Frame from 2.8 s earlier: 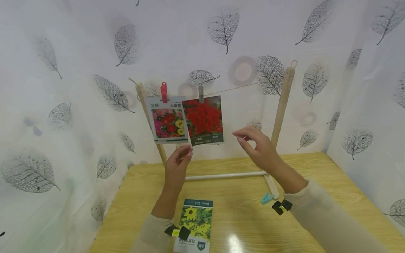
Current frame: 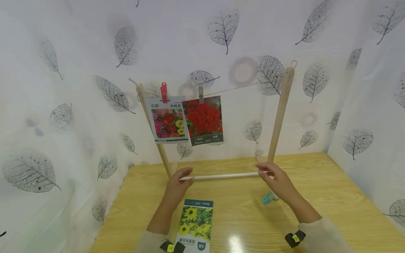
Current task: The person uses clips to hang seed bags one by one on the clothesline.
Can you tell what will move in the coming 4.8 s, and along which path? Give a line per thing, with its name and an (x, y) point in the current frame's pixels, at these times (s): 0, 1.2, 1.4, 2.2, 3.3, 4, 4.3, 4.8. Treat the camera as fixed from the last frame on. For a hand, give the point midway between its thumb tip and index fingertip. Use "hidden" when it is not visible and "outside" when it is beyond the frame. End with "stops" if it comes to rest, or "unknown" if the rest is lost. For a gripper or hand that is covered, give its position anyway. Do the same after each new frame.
yellow sunflower seed packet: (195, 226) (195, 226) (195, 226) (195, 226) (202, 223) (209, 214) stops
left hand: (193, 173) (195, 181) (196, 183) (200, 199) (197, 204) (194, 208) (194, 205) (202, 200)
right hand: (257, 169) (262, 180) (262, 181) (265, 188) (264, 192) (265, 197) stops

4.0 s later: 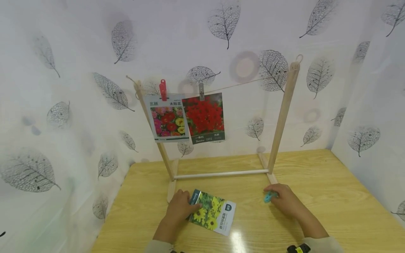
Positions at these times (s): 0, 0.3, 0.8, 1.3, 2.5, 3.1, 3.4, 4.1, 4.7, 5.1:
yellow sunflower seed packet: (211, 212) (210, 212) (212, 212) (210, 209) (212, 212) (212, 211) (213, 212) (214, 200) (214, 195) (213, 192)
light blue clip: (270, 197) (270, 197) (267, 197) (266, 197) (265, 191) (264, 190) (263, 190) (263, 188) stops
left hand: (195, 206) (195, 203) (204, 198) (202, 199) (199, 204) (198, 202) (200, 202) (200, 196) (200, 193) (199, 192)
right hand: (267, 195) (267, 196) (267, 197) (267, 197) (267, 191) (266, 191) (267, 191) (268, 186) stops

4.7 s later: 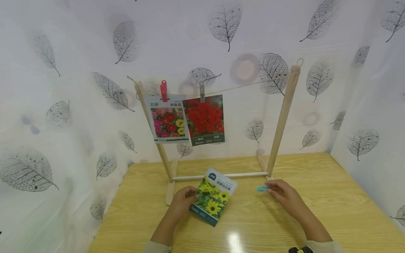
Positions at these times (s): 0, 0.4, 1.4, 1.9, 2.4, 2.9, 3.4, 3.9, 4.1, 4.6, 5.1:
yellow sunflower seed packet: (213, 197) (212, 194) (209, 186) (210, 184) (211, 182) (211, 181) (211, 178) (212, 175) (214, 175) (215, 170) (216, 167)
light blue clip: (263, 189) (263, 188) (264, 186) (263, 184) (263, 182) (263, 180) (264, 178) (266, 174) (267, 173) (267, 169) (269, 166)
left hand: (199, 195) (198, 194) (196, 191) (196, 189) (197, 188) (197, 186) (198, 184) (199, 181) (200, 180) (201, 177) (201, 173)
right hand: (267, 188) (267, 188) (268, 186) (269, 184) (268, 180) (269, 179) (271, 176) (273, 172) (273, 171) (273, 167) (276, 163)

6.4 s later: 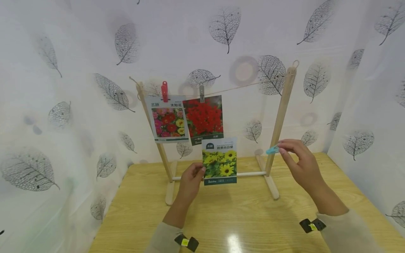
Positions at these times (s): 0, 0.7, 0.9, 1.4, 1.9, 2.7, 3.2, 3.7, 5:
yellow sunflower seed packet: (220, 162) (221, 161) (222, 160) (224, 158) (225, 156) (226, 153) (227, 150) (229, 145) (236, 136)
light blue clip: (273, 150) (274, 141) (274, 139) (275, 136) (274, 131) (270, 123) (270, 116) (267, 109) (266, 91)
left hand: (205, 167) (206, 165) (207, 164) (208, 163) (209, 161) (211, 158) (212, 155) (214, 151) (220, 142)
right hand: (280, 149) (282, 140) (281, 138) (282, 135) (281, 129) (277, 122) (277, 114) (274, 106) (272, 87)

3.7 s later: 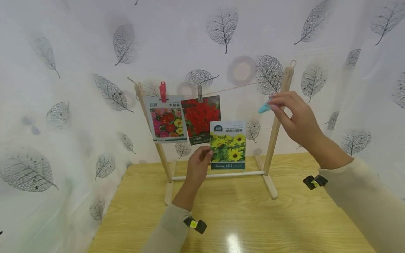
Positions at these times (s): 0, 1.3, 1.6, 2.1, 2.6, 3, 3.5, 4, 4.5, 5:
yellow sunflower seed packet: (228, 145) (235, 136) (237, 134) (238, 131) (242, 128) (241, 125) (241, 124) (241, 123) stops
light blue clip: (265, 108) (263, 91) (262, 86) (258, 81) (254, 79) (251, 79) (248, 81) (246, 86) (246, 90) (246, 90)
left hand: (213, 150) (219, 141) (221, 140) (221, 136) (225, 134) (225, 132) (225, 131) (225, 130) stops
right hand: (272, 106) (270, 86) (268, 81) (262, 76) (258, 72) (254, 71) (248, 74) (246, 79) (245, 83) (244, 84)

